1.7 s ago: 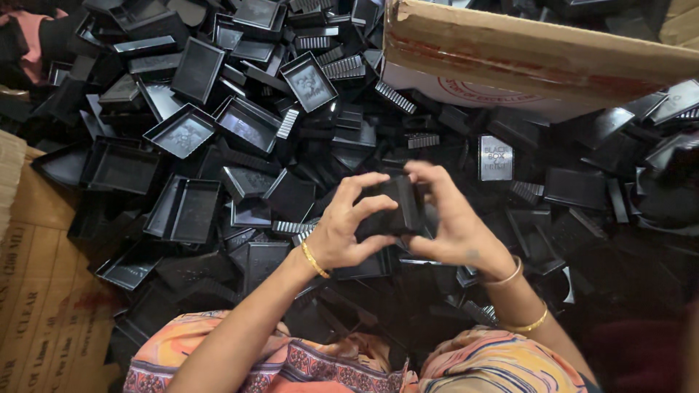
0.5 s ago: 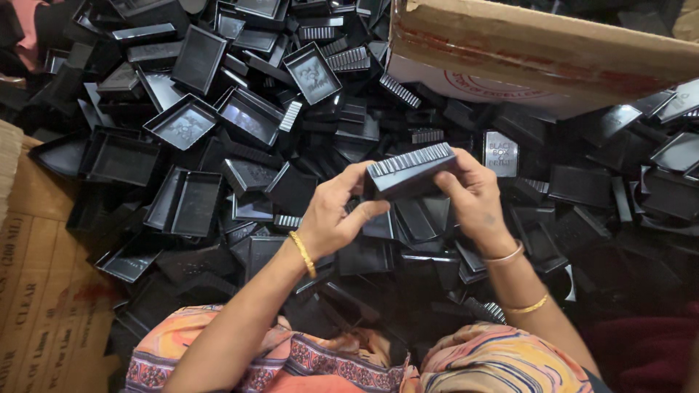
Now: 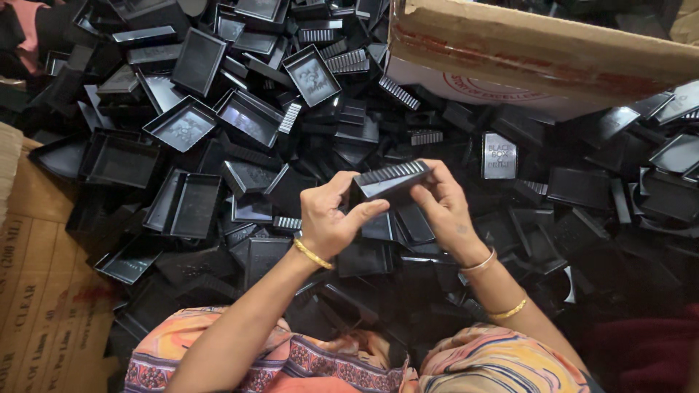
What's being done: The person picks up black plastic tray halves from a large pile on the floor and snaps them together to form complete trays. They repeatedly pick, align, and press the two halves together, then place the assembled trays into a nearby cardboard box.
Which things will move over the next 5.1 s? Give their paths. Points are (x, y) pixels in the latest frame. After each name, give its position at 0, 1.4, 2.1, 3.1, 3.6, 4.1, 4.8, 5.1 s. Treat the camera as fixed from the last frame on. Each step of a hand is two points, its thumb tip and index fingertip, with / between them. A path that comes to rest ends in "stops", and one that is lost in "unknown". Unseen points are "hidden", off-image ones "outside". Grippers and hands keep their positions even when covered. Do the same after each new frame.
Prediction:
black plastic tray half: (393, 189) (390, 187) (402, 165) hidden hidden hidden hidden hidden
black ribbed plastic tray half: (391, 176) (406, 177) (405, 157) hidden hidden hidden hidden hidden
black plastic tray half: hidden hidden hidden (304, 139) (356, 190) (389, 164) hidden hidden
black ribbed plastic tray half: hidden hidden hidden (391, 163) (377, 186) (395, 164) hidden hidden
left hand: (386, 202)/(366, 179) (389, 228)/(390, 155) (382, 201)/(382, 161) (335, 153)/(295, 156) (376, 196)/(359, 164) (380, 205)/(379, 152) (344, 167)/(346, 159) (345, 165)/(346, 157)
right hand: (409, 186)/(410, 160) (401, 220)/(418, 150) (418, 188)/(442, 130) (388, 191)/(395, 145) (378, 207)/(388, 133) (402, 165)/(400, 129) (390, 171)/(419, 169) (379, 193)/(385, 185)

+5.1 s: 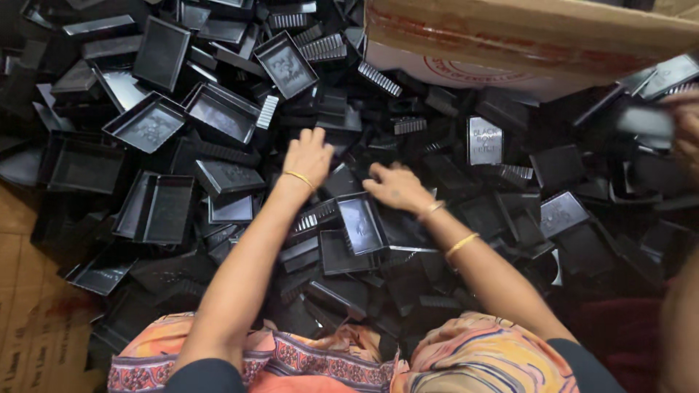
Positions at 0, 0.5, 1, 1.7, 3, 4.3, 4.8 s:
black ribbed plastic tray half: hidden (337, 182) (342, 160) (392, 160) hidden hidden hidden
black plastic tray half: hidden (379, 185) (379, 175) (389, 155) hidden hidden hidden
black plastic tray half: (223, 111) (223, 111) (223, 111) (223, 111) (269, 161) (366, 153) hidden
black ribbed plastic tray half: hidden hidden hidden hidden (330, 127) (370, 141) hidden
left hand: (328, 156)/(329, 148) (329, 173)/(334, 165) (356, 178)/(340, 136) (378, 199)/(364, 149) (220, 130)/(249, 120) (357, 177)/(342, 145) (329, 144)/(323, 141)
right hand: (364, 183)/(370, 174) (387, 211)/(385, 127) (398, 179)/(396, 119) (417, 158)/(419, 110) (342, 176)/(343, 133) (402, 145)/(391, 114) (437, 72)/(460, 45)

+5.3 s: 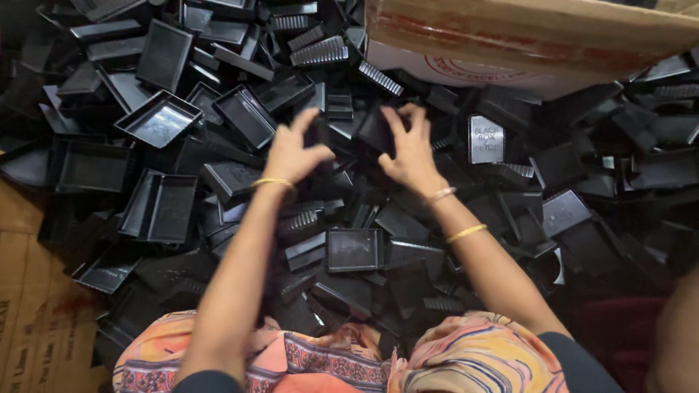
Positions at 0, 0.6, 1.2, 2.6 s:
black ribbed plastic tray half: (378, 131) (427, 127) (412, 148) (387, 166)
black plastic tray half: hidden (324, 157) (338, 170) (358, 180)
left hand: (327, 152)/(309, 115) (329, 168)/(305, 138) (336, 163)/(335, 154) (371, 211)/(376, 175)
right hand: (377, 155)/(381, 101) (415, 154)/(434, 101) (405, 178)/(407, 122) (388, 204)/(389, 139)

